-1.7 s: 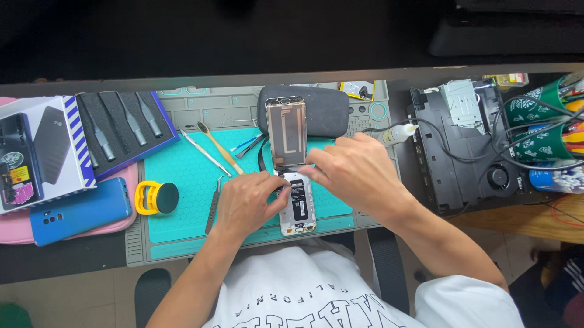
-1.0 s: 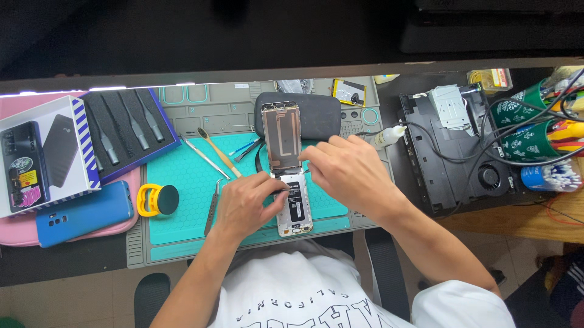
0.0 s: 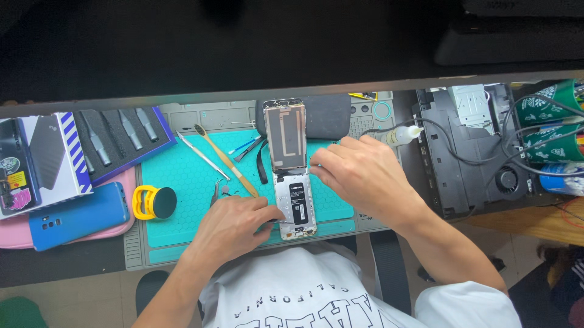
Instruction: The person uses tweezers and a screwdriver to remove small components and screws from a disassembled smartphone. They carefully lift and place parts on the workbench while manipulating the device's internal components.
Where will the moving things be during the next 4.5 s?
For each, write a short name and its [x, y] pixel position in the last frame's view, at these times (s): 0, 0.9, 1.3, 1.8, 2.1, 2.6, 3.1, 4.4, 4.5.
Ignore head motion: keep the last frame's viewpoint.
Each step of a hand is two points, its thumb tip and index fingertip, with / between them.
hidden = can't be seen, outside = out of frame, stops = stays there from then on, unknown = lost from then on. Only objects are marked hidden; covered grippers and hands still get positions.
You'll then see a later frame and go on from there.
opened smartphone with attached screen: [290, 170] [290, 170] [290, 170] [287, 178] [283, 183] [282, 189] [277, 191] [284, 194] [285, 194]
gray precision screwdriver: [311, 167] [330, 161] [362, 158] [312, 191] hidden hidden hidden [338, 167] [351, 165]
black tweezers: [271, 221] [256, 182] [246, 133] [253, 111] [247, 115] [208, 168] [198, 182] [270, 191] [275, 192]
left hand: [268, 224]/[273, 220] [267, 181]/[273, 172] [267, 132]/[255, 109] [281, 121]/[265, 106] [270, 121]/[262, 120] [231, 168]/[224, 153] [213, 189]/[204, 164] [280, 203]/[270, 171] [286, 217]/[291, 167]
right hand: [316, 166]/[325, 168] [328, 167]/[331, 156] [350, 158]/[344, 150] [293, 227]/[316, 186] [297, 229]/[310, 186] [319, 219]/[320, 182] [317, 213]/[313, 177] [335, 166]/[335, 161] [361, 162]/[356, 159]

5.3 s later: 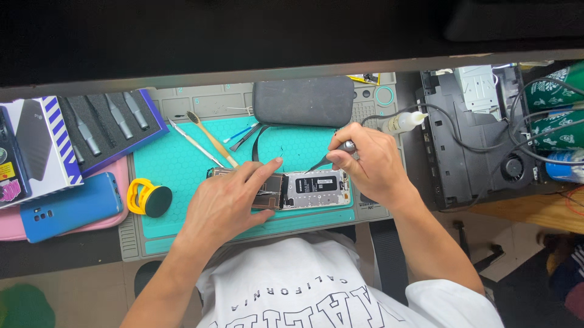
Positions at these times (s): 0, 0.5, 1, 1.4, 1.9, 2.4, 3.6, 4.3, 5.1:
gray precision screwdriver: [332, 157] [314, 158] [308, 158] [308, 160] [307, 161] [307, 161] [304, 162] [299, 166] [294, 171]
left hand: [263, 214]/[278, 161] [272, 215]/[267, 161] [257, 192]/[262, 185] [256, 191]/[261, 183] stops
right hand: [329, 152]/[331, 150] [305, 157]/[310, 152] [300, 160]/[306, 154] [297, 158]/[304, 155] [303, 155]/[312, 156] [303, 154]/[312, 155] [301, 155]/[310, 156] [283, 166]/[296, 166] [293, 161]/[300, 159]

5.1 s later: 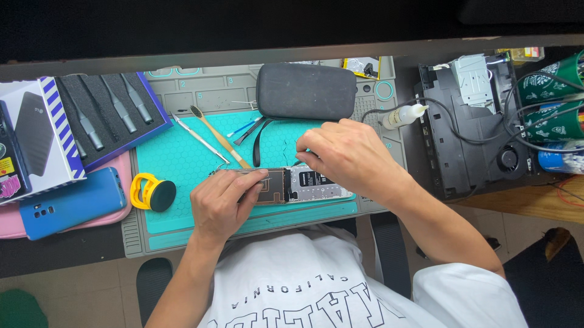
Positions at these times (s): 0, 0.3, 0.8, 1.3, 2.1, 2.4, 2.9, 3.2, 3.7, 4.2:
gray precision screwdriver: [300, 162] [301, 161] [325, 150] [320, 172] [299, 178] [293, 177] [291, 181] [294, 178] [315, 172] [318, 169]
black tweezers: hidden hidden [247, 184] [246, 165] [258, 166] [268, 187] [269, 188] [267, 187] [255, 174] [261, 165]
left hand: [261, 180]/[265, 174] [262, 180]/[266, 175] [260, 184]/[254, 172] [241, 169]/[245, 156] [259, 175]/[265, 164] [270, 182]/[274, 166] [269, 183]/[271, 167] [269, 183]/[271, 166] [260, 173]/[258, 157] [265, 172]/[261, 157]
right hand: [299, 152]/[307, 150] [302, 151]/[308, 149] [323, 142]/[323, 142] [329, 186]/[328, 167] [298, 187]/[291, 176] [295, 184]/[291, 175] [294, 187]/[290, 176] [298, 185]/[295, 173] [332, 173]/[313, 169] [328, 176]/[310, 179]

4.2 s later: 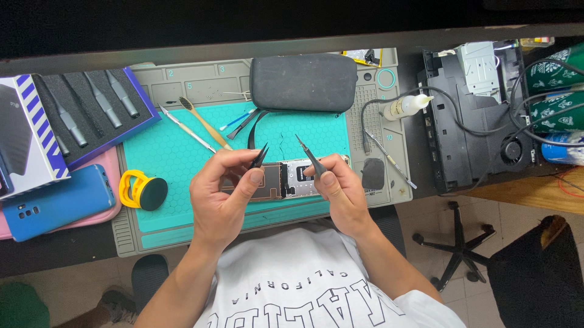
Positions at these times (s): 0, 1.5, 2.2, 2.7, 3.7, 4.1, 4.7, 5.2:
gray precision screwdriver: [317, 164] [313, 181] [336, 162] [338, 159] [335, 148] [329, 148] [329, 149] [351, 144]
black tweezers: [256, 162] [276, 200] [284, 179] [286, 182] [247, 166] [197, 119] [204, 108] [261, 167]
left hand: [261, 170]/[256, 154] [275, 189]/[289, 177] [280, 183]/[287, 175] [282, 185]/[288, 178] [259, 163]/[259, 157] [202, 119]/[201, 112] [210, 110]/[207, 100] [258, 169]/[261, 164]
right hand: [327, 172]/[308, 174] [317, 182]/[310, 168] [347, 154]/[336, 152] [349, 153]/[337, 151] [345, 149]/[340, 140] [335, 151]/[331, 143] [333, 153]/[328, 145] [356, 146]/[361, 146]

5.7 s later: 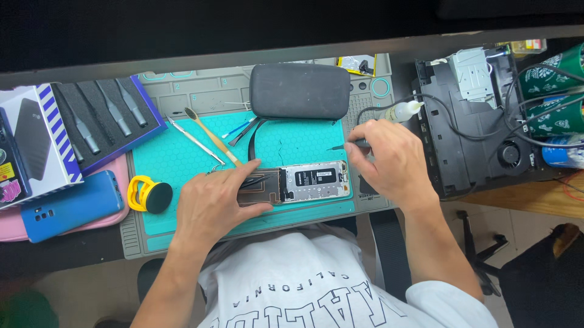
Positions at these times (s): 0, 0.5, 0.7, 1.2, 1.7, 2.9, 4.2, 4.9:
gray precision screwdriver: [357, 144] [332, 166] [320, 168] [317, 170] [312, 172] hidden hidden hidden
left hand: [265, 205]/[255, 165] [262, 208]/[249, 170] [266, 204]/[247, 169] [258, 191]/[252, 187] stops
right hand: [348, 141]/[350, 141] [321, 164]/[323, 162] [310, 167]/[314, 165] [306, 168]/[311, 167] [305, 170]/[311, 170] [302, 184]/[290, 179] [284, 190]/[305, 177] [306, 183]/[290, 179]

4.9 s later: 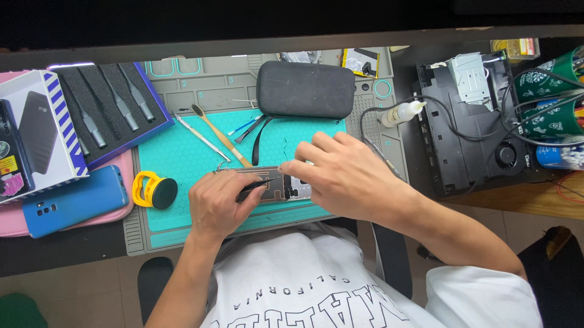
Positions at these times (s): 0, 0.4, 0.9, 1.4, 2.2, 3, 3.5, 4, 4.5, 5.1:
gray precision screwdriver: hidden hidden [307, 181] [306, 178] [304, 175] [310, 172] [314, 171] [318, 167] [324, 166] [323, 166]
right hand: [313, 178]/[298, 174] [294, 185]/[305, 171] [312, 182]/[304, 172] [317, 179]/[309, 171] [319, 179]/[308, 171] [314, 178]/[309, 165] [310, 172]/[315, 172] [312, 169]/[318, 169] [315, 170]/[322, 166] [315, 170]/[323, 167]

